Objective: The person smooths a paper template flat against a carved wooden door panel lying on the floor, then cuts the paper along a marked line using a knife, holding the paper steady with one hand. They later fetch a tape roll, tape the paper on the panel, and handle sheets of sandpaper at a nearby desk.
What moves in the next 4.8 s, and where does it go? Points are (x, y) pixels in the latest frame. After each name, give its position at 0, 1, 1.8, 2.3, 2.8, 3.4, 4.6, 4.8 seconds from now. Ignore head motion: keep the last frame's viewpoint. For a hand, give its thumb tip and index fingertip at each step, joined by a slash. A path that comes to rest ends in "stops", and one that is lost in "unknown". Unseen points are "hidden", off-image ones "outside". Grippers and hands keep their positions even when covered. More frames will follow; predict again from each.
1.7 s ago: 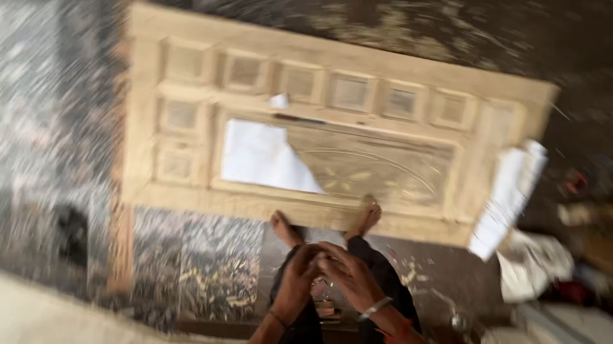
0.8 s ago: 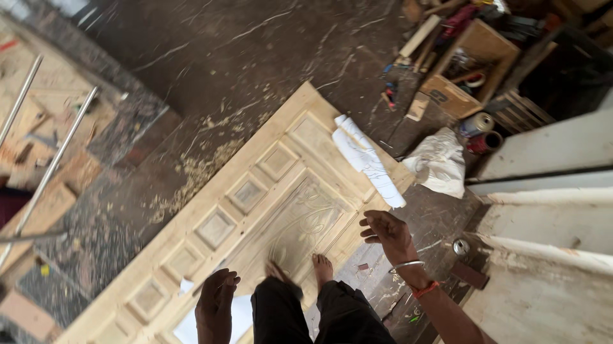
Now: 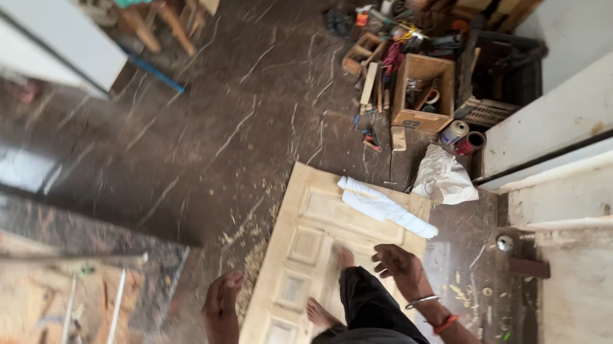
masking tape roll with red core: (432, 97) (432, 97) (432, 97) (432, 97) (435, 96) (427, 84) (353, 20) (321, 46)
left hand: (230, 281)/(232, 273) (248, 134)/(246, 141) (330, 10)/(331, 15) (388, 67)/(388, 72) (385, 77)/(385, 80) (391, 64)/(393, 68) (371, 6)/(373, 14) (338, 44)/(342, 48)
right hand: (381, 255)/(375, 249) (392, 111)/(389, 113) (407, 64)/(404, 70) (437, 83)/(434, 85) (440, 93)/(443, 94) (428, 81)/(426, 86) (343, 15)/(348, 27) (306, 35)/(314, 44)

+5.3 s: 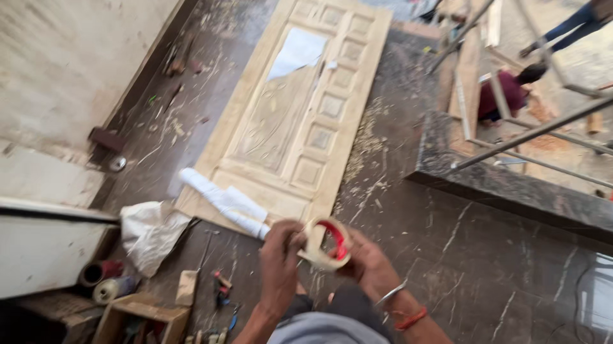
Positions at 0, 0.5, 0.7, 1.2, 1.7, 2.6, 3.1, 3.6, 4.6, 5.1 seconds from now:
masking tape roll with red core: (326, 243) (293, 149) (288, 107) (277, 42) outside outside outside outside (280, 14) (290, 65)
left hand: (299, 237)/(299, 235) (279, 146)/(279, 145) (268, 113)/(268, 109) (262, 55)/(262, 54) outside outside outside outside (293, 15)/(293, 16) (305, 64)/(304, 63)
right hand: (349, 239)/(334, 229) (292, 154)/(294, 152) (281, 101)/(283, 101) (268, 29)/(272, 30) outside outside outside outside (285, 12)/(285, 22) (298, 63)/(293, 66)

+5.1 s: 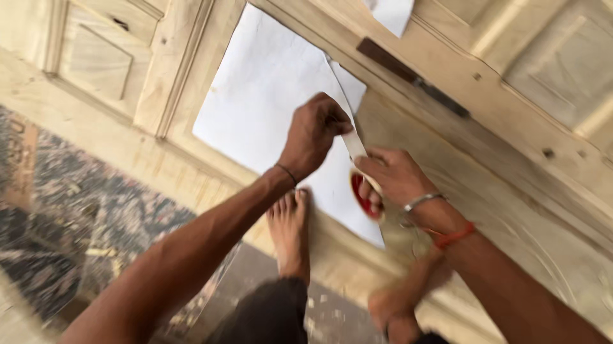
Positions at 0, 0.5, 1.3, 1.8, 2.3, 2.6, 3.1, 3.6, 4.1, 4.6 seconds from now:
masking tape roll with red core: (367, 194) (359, 157) (359, 143) (359, 139) (363, 133) (364, 131) stops
left hand: (346, 126)/(341, 125) (335, 88)/(331, 90) (337, 67)/(326, 67) (337, 68)/(331, 70) (339, 70)/(333, 67) stops
right hand: (356, 159)/(356, 173) (354, 117)/(350, 130) (354, 101)/(348, 113) (355, 99)/(349, 110) (356, 95)/(360, 105) (358, 94)/(360, 103) (359, 91)/(361, 103) (359, 93)/(362, 105) (360, 93)/(356, 108) (359, 91)/(355, 106)

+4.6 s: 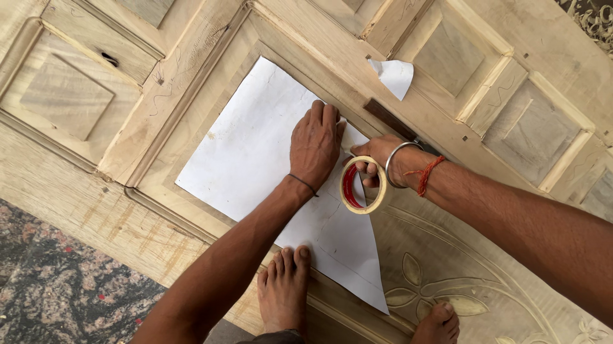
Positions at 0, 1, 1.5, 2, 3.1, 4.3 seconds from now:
masking tape roll with red core: (363, 184) (371, 182) (376, 187) (374, 187) (374, 189) (413, 226)
left hand: (342, 124)/(333, 120) (352, 143)/(337, 121) (353, 142)/(337, 121) (357, 152)/(338, 123) (359, 160)/(339, 125) (360, 160)/(339, 124)
right hand: (354, 147)/(350, 161) (357, 149)/(359, 157) (357, 154)/(362, 163) (360, 153)/(360, 164) (364, 160)/(362, 166) (401, 187)/(397, 204)

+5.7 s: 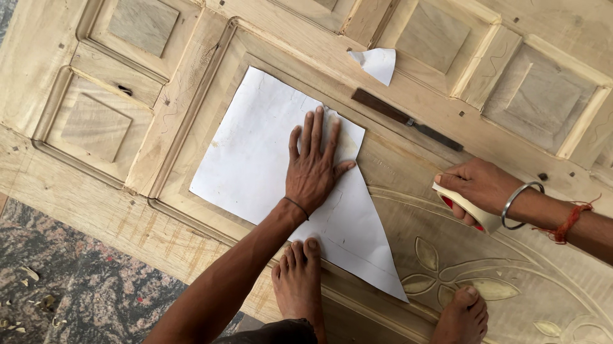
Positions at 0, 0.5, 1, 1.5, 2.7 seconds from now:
masking tape roll with red core: (466, 207) (465, 207) (455, 196) (443, 201) outside
left hand: (357, 162)/(338, 118) (359, 173)/(343, 128) (373, 228)/(376, 186) (370, 229)/(374, 193) unknown
right hand: (434, 176)/(447, 202) (432, 179)/(451, 206) (428, 173)/(435, 192) (442, 228)/(443, 196) unknown

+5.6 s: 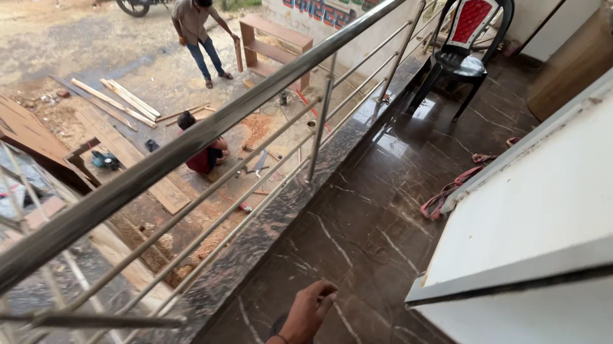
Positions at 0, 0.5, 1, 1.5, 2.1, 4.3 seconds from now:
left hand: (333, 291)/(335, 288) (376, 171)/(376, 173) (406, 104)/(404, 106) (445, 76)/(443, 78) (489, 39)/(488, 41) (572, 5)/(569, 7)
right hand: (411, 323)/(412, 321) (414, 230)/(413, 232) (417, 168)/(415, 169) (452, 124)/(450, 126) (477, 110)/(475, 113) (569, 43)/(566, 44)

